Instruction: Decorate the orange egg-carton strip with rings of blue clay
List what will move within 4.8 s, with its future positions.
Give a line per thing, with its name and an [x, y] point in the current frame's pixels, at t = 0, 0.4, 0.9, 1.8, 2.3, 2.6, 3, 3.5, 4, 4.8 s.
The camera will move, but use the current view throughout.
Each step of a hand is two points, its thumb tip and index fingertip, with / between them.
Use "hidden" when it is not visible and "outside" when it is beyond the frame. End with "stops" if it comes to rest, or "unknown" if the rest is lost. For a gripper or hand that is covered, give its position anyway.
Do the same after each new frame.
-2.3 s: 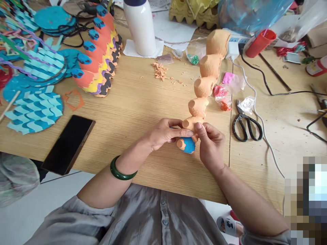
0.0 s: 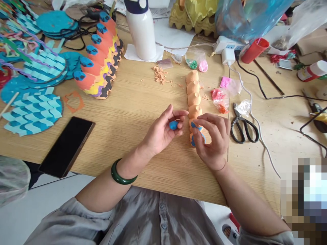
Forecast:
lump of blue clay: [174, 125] [181, 128] [187, 124] [190, 124] [190, 123] [189, 124] stops
left hand: [176, 100]/[187, 114] [181, 107]/[199, 119] [191, 123]/[194, 111] [194, 130]/[191, 109] [191, 122]/[193, 115] [191, 121]/[194, 119] [192, 119]/[191, 125] [190, 118]/[190, 121] [191, 120]/[190, 126] [190, 118]/[190, 118]
right hand: [195, 128]/[193, 122] [183, 131]/[184, 123] [190, 128]/[190, 121] [194, 128]/[191, 121] [193, 126]/[191, 118] [193, 125]/[193, 123] [192, 127]/[192, 126] [191, 129]/[190, 128] [190, 129]/[191, 125] [237, 112]/[207, 112]

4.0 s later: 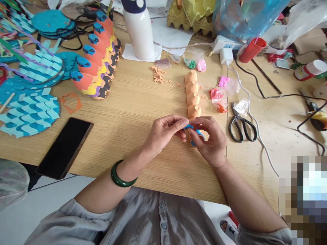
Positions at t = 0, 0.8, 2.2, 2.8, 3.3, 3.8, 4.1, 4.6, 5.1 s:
orange egg-carton strip: [193, 105] [193, 105] [193, 105] [194, 105] [193, 102] [189, 104] [194, 107] [193, 108] [196, 95]
lump of blue clay: [188, 127] [186, 124] [181, 121] hidden hidden [173, 129] [174, 130] [173, 129] [173, 126]
small piece of blue clay: hidden hidden [211, 112] [204, 113] [200, 116] [196, 123] [193, 127] [189, 128] [190, 125]
left hand: [190, 120]/[189, 125] [189, 118]/[189, 117] [183, 117]/[186, 113] [181, 120]/[182, 123] [188, 122]/[184, 129] [193, 127]/[186, 134] [193, 129]/[186, 138] [195, 128]/[182, 139] [192, 124]/[185, 134]
right hand: [189, 129]/[190, 125] [235, 111]/[206, 111] [215, 111]/[210, 112] [210, 114]/[203, 114] [205, 117]/[199, 115] [202, 120]/[193, 124] [197, 121]/[192, 129] [191, 123]/[187, 127] [203, 115]/[188, 116]

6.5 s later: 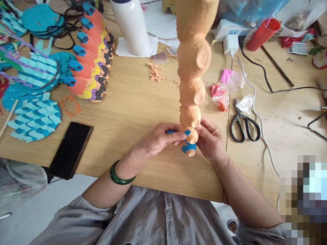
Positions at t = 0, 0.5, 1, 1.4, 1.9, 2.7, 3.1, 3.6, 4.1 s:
orange egg-carton strip: [191, 101] [182, 109] [185, 107] [181, 110] [188, 103] [177, 110] [179, 107] [188, 102] [194, 102]
small piece of blue clay: [188, 133] [187, 134] [186, 135] [185, 136] [187, 133] hidden hidden [189, 130] [192, 127]
right hand: [195, 123]/[191, 116] [190, 131]/[186, 121] [190, 129]/[186, 121] [190, 130]/[186, 121] [193, 126]/[189, 118] [187, 130]/[184, 121] [188, 129]/[186, 121] [191, 123]/[188, 120] [193, 121]/[189, 122]

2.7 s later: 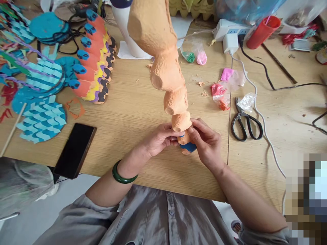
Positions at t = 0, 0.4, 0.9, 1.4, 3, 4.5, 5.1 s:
orange egg-carton strip: [177, 109] [180, 106] [189, 100] [194, 101] [195, 105] [189, 111] [189, 111]
lump of blue clay: hidden [171, 131] [171, 132] [172, 133] [170, 133] [180, 130] [183, 130]
left hand: [188, 133]/[181, 134] [189, 133]/[184, 135] [190, 131]/[185, 139] [189, 132]/[186, 138] [178, 114]/[175, 134] [182, 121]/[186, 131] [185, 124]/[187, 127]
right hand: [187, 129]/[184, 120] [188, 127]/[186, 120] [192, 121]/[188, 119] [193, 120]/[189, 121] [194, 122]/[194, 120] [183, 132]/[181, 129] [186, 130]/[185, 131]

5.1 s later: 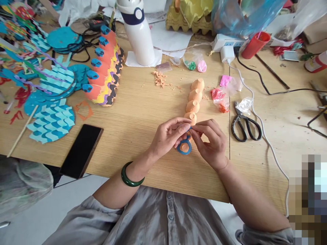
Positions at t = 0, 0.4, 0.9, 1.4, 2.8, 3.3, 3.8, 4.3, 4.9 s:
orange egg-carton strip: [192, 113] [192, 113] [192, 113] [192, 113] [192, 113] [186, 116] [187, 103] [189, 101] [181, 95]
lump of blue clay: [188, 129] [186, 127] [181, 127] [176, 121] [166, 127] [171, 130] [172, 129] [173, 127] [169, 123]
small piece of blue clay: hidden hidden hidden [199, 123] [201, 125] [200, 125] [199, 128] [196, 132] [191, 127]
left hand: [190, 123]/[190, 127] [188, 120]/[186, 132] [190, 123]/[187, 130] [180, 112]/[186, 116] [179, 125]/[179, 126] [186, 122]/[178, 128] [187, 123]/[184, 124] [187, 126]/[187, 126] [183, 121]/[181, 121]
right hand: [190, 129]/[189, 131] [188, 131]/[189, 124] [189, 131]/[187, 132] [207, 123]/[198, 123] [207, 112]/[201, 126] [209, 116]/[199, 125] [206, 125]/[196, 128] [203, 130]/[194, 132] [199, 137]/[190, 126]

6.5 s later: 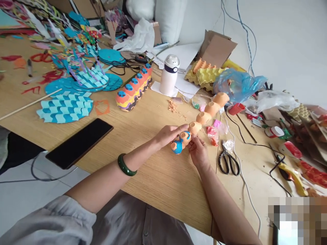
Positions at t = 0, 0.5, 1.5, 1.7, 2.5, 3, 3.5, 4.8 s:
small piece of blue clay: [189, 135] [186, 135] [185, 136] [184, 135] [182, 141] [182, 142] [183, 141] [184, 138]
right hand: [192, 134]/[190, 136] [189, 136]/[188, 134] [189, 139]/[188, 137] [188, 139]/[188, 139] [186, 140]/[187, 138] [186, 141]/[186, 139] [187, 140]/[187, 138] [188, 137]/[188, 141]

